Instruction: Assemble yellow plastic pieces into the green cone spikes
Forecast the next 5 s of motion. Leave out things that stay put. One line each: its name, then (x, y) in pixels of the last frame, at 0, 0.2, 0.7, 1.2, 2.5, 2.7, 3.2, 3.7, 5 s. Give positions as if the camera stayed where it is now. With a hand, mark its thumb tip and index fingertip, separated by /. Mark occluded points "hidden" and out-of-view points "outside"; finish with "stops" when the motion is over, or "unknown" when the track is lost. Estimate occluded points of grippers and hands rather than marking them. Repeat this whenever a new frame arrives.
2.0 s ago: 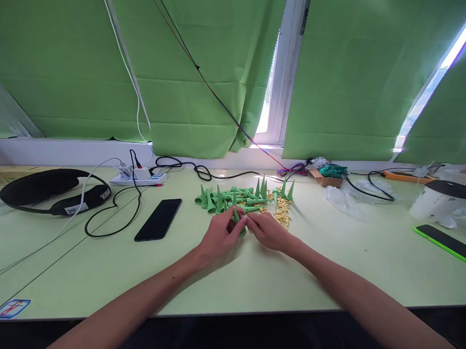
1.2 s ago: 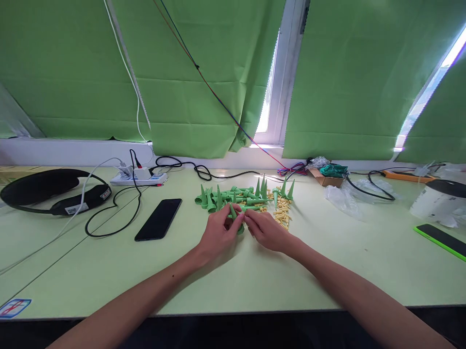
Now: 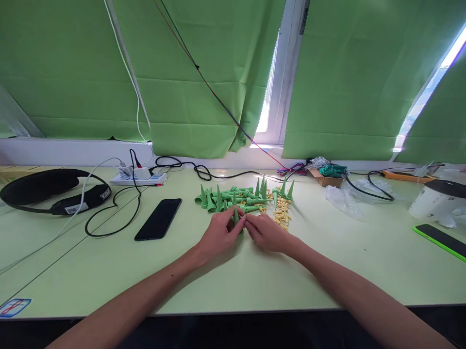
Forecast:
left hand: (246, 219)/(243, 221) (245, 219)/(243, 221) (246, 219)/(244, 220) (240, 210)/(238, 212) (241, 212)/(242, 219) (242, 213)/(242, 222) (243, 213)/(241, 223) (245, 216)/(243, 222) (247, 220)/(245, 224)

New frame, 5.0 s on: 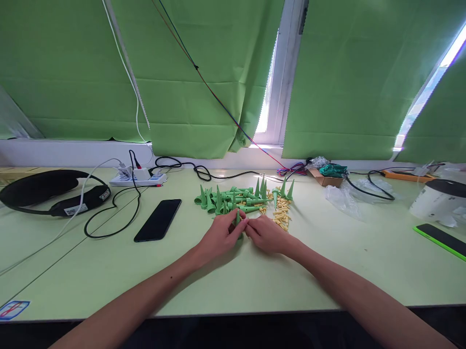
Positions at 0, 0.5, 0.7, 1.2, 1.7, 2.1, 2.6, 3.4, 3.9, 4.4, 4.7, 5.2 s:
right hand: (246, 227)/(256, 237) (247, 228)/(257, 238) (247, 229)/(256, 239) (247, 225)/(258, 236) (243, 222)/(251, 231) (244, 224)/(250, 232) (243, 223)/(257, 234) (243, 222)/(250, 229) (242, 224)/(243, 231) (243, 226)/(250, 236) (244, 227)/(251, 238) (246, 228)/(253, 239)

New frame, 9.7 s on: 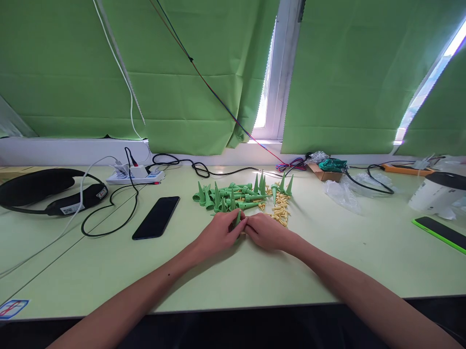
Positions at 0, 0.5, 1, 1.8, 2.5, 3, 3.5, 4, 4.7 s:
left hand: (246, 221)/(243, 228) (245, 221)/(244, 228) (245, 221)/(243, 228) (245, 221)/(244, 228) (245, 222)/(244, 228) (246, 221)/(245, 229) (246, 221)/(245, 229) (246, 220)/(245, 228) (243, 211)/(241, 215)
right hand: (246, 227)/(252, 237) (246, 227)/(252, 237) (247, 226)/(252, 238) (247, 227)/(252, 237) (247, 227)/(252, 238) (246, 227)/(251, 237) (246, 227)/(251, 237) (247, 226)/(251, 237) (243, 219)/(246, 226)

